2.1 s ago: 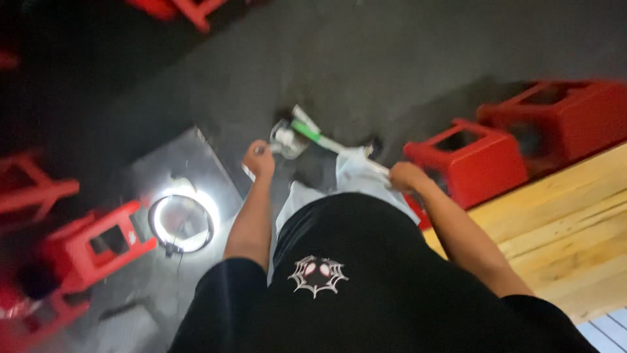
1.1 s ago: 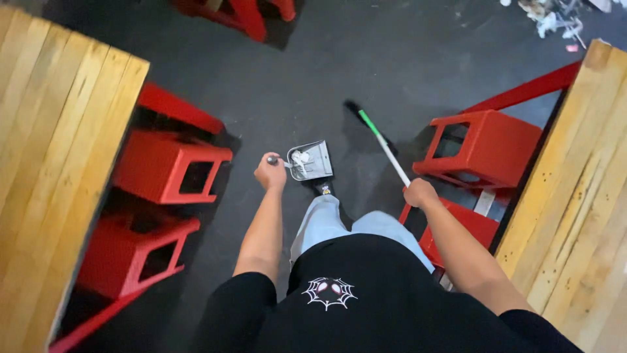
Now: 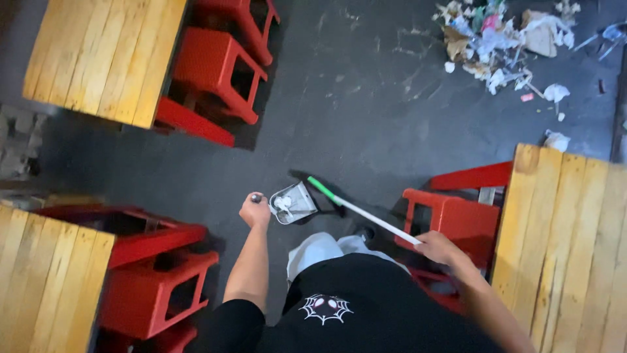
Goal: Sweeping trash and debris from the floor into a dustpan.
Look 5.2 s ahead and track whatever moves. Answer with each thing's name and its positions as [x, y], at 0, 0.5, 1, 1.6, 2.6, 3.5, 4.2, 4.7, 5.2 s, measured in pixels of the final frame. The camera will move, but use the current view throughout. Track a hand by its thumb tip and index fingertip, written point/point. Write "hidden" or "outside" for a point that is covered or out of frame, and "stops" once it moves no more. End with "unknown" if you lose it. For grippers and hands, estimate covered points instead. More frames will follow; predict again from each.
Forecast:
gray long-handled dustpan: [292, 203] [338, 102] [358, 71] [367, 81] [433, 33] [431, 31] outside outside outside
green broom with white handle: [349, 206] [433, 114] [418, 99] [409, 100] [481, 76] [488, 59] [584, 89] [615, 83] [612, 74]
crumpled white tissues: [283, 203] [333, 95] [352, 66] [361, 77] [426, 29] [424, 27] outside outside hidden
left hand: [263, 198]/[261, 195] [320, 98]/[319, 94] [342, 63]/[340, 62] [348, 71]/[346, 70] [415, 30]/[413, 28] [416, 24]/[408, 26] outside outside outside
right hand: [417, 247]/[414, 245] [438, 163]/[440, 170] [447, 145]/[445, 151] [449, 141]/[451, 146] [512, 120]/[512, 127] [537, 103]/[532, 109] [581, 125]/[577, 141] [620, 116]/[615, 134] [597, 98]/[588, 112]

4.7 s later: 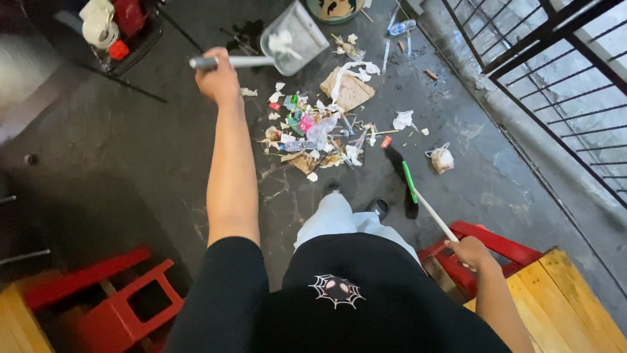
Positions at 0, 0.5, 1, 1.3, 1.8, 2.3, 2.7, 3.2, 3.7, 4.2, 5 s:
gray long-handled dustpan: [291, 41] outside outside outside [298, 8] [286, 194] [277, 208] [252, 208] [243, 213] [236, 218] [241, 229]
green broom with white handle: [419, 197] [412, 181] [409, 184] [413, 185] [417, 189] [411, 196] [368, 200] [320, 213] [308, 239] [307, 228] [281, 230]
small white paper wad: [312, 176] [312, 176] [312, 176] [312, 176] [312, 176] [312, 176] [312, 176] [312, 176] [258, 196] [239, 198] [243, 218]
left hand: [222, 49]/[222, 50] outside outside outside [262, 47]/[261, 44] [245, 184]/[242, 186] [239, 213]/[236, 214] [221, 217]/[220, 221] [225, 215]/[224, 219] [213, 227]/[215, 231] [218, 241]/[219, 241]
right hand: [445, 242]/[456, 256] [416, 240]/[421, 251] [404, 243]/[407, 252] [410, 241]/[409, 252] [427, 244]/[435, 260] [449, 257]/[457, 260] [426, 263]/[430, 259] [364, 282]/[370, 276] [345, 296]/[352, 290] [339, 291]/[345, 283] [326, 269]/[329, 266]

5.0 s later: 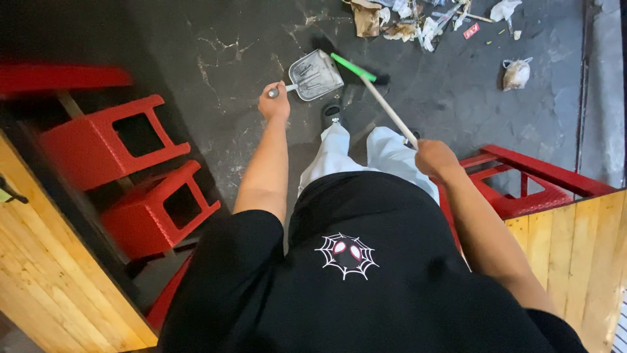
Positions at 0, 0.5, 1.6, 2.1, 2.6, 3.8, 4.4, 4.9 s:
gray long-handled dustpan: [315, 76] [314, 75] [310, 76] [323, 80] [332, 95] [302, 97] [281, 86] [271, 84]
green broom with white handle: [374, 92] [386, 92] [390, 120] [400, 125] [419, 133] [395, 136] [351, 131] [328, 138]
small white paper wad: [326, 61] [316, 60] [300, 89] [308, 90] [314, 102] [292, 102] [278, 92] [271, 91]
left hand: [281, 82]/[279, 84] [288, 85]/[274, 83] [281, 90]/[280, 87] [299, 93]/[297, 91] [297, 100]/[289, 96] [278, 94]/[277, 91] [262, 88]/[259, 83] [255, 86]/[253, 81]
right hand: [423, 151]/[421, 149] [426, 157]/[428, 156] [450, 185]/[449, 177] [433, 186]/[434, 185] [459, 211]/[463, 206] [392, 197]/[396, 196] [394, 209]/[396, 205] [354, 199]/[360, 194]

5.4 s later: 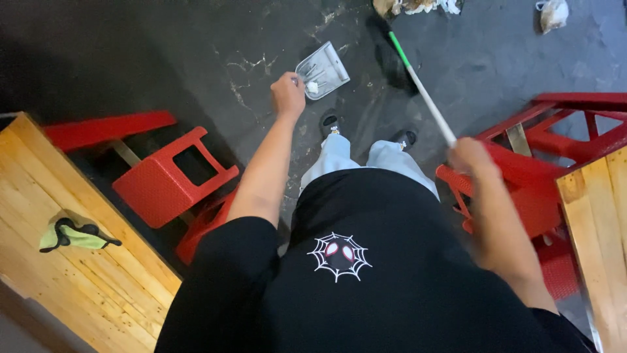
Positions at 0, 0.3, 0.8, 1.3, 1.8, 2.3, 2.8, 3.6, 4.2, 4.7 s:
gray long-handled dustpan: [321, 72] [311, 78] [309, 78] [319, 71] [347, 60] [395, 45] [397, 47] [404, 23] [396, 27] [456, 25]
green broom with white handle: [417, 82] [369, 106] [393, 77] [360, 103] [494, 68] [451, 92] [515, 63] [459, 76] [455, 79] [600, 43]
small white paper wad: [312, 87] [303, 93] [301, 95] [308, 91] [338, 79] [384, 60] [385, 66] [390, 39] [383, 43] [442, 44]
left hand: [301, 78]/[297, 74] [293, 82]/[289, 79] [290, 84]/[287, 83] [297, 90]/[292, 87] [321, 80]/[316, 74] [367, 61]/[365, 56] [354, 53]/[350, 45] [372, 30]/[370, 23] [372, 37]/[367, 29] [425, 38]/[421, 32]
right hand: [451, 152]/[452, 152] [422, 158]/[424, 158] [439, 132]/[440, 130] [437, 145]/[435, 143] [546, 139]/[544, 141] [493, 148]/[491, 152] [556, 148]/[549, 146] [511, 150]/[506, 150] [520, 141]/[518, 141] [607, 113]/[602, 120]

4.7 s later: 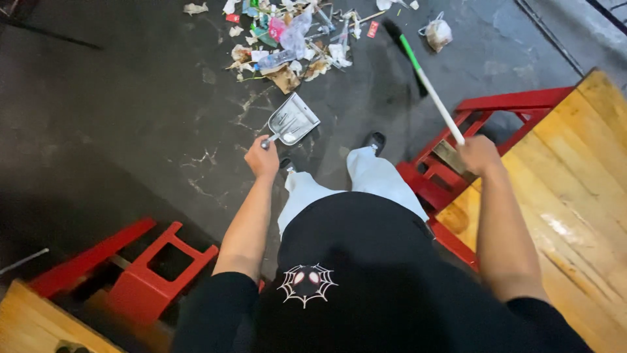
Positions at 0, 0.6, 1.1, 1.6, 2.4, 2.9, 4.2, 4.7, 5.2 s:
gray long-handled dustpan: [293, 120] [327, 108] [330, 111] [330, 121] [298, 155] [289, 169] [274, 193] stops
green broom with white handle: [428, 86] [414, 109] [444, 85] [427, 109] [391, 129] [354, 161] [324, 185] [359, 157] [349, 181]
small white paper wad: [288, 136] [324, 125] [328, 127] [330, 138] [299, 172] [292, 185] [280, 202] stops
thin black straw: hidden hidden [375, 72] [375, 72] [308, 142] [277, 175] [272, 184] [267, 189] [268, 188]
left hand: [270, 139]/[266, 135] [306, 132]/[299, 128] [309, 136]/[305, 132] [310, 149]/[305, 145] [283, 172]/[279, 169] [268, 190]/[263, 185] [263, 205]/[259, 202] [265, 212]/[261, 209] [265, 212]/[261, 209]
right hand: [458, 143]/[462, 147] [479, 155]/[481, 153] [477, 148]/[479, 149] [469, 167]/[471, 167] [434, 175]/[437, 171] [424, 198]/[424, 190] [395, 211]/[395, 207] [413, 201]/[419, 199] [412, 209]/[414, 206]

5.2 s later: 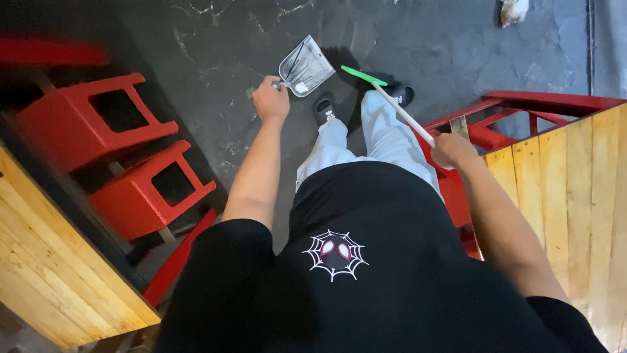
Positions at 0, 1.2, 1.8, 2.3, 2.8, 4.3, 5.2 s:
gray long-handled dustpan: [306, 67] [320, 92] [300, 118] [278, 125] [265, 129] [225, 108] [213, 43]
green broom with white handle: [386, 96] [393, 99] [393, 114] [369, 111] [336, 133] [301, 65] [290, 15]
small white paper wad: [301, 87] [317, 109] [302, 136] [278, 143] [265, 147] [228, 126] [215, 64]
thin black straw: [294, 61] [307, 82] [289, 111] [270, 116] [259, 118] [219, 100] [208, 37]
left hand: [282, 84]/[278, 78] [289, 118]/[287, 113] [275, 145]/[268, 141] [259, 155]/[255, 151] [256, 148]/[252, 144] [203, 123]/[200, 121] [161, 53]/[157, 48]
right hand: [440, 149]/[439, 150] [452, 158]/[452, 155] [444, 169]/[441, 167] [447, 161]/[448, 151] [385, 183]/[387, 180] [369, 122]/[373, 116] [378, 60]/[379, 59]

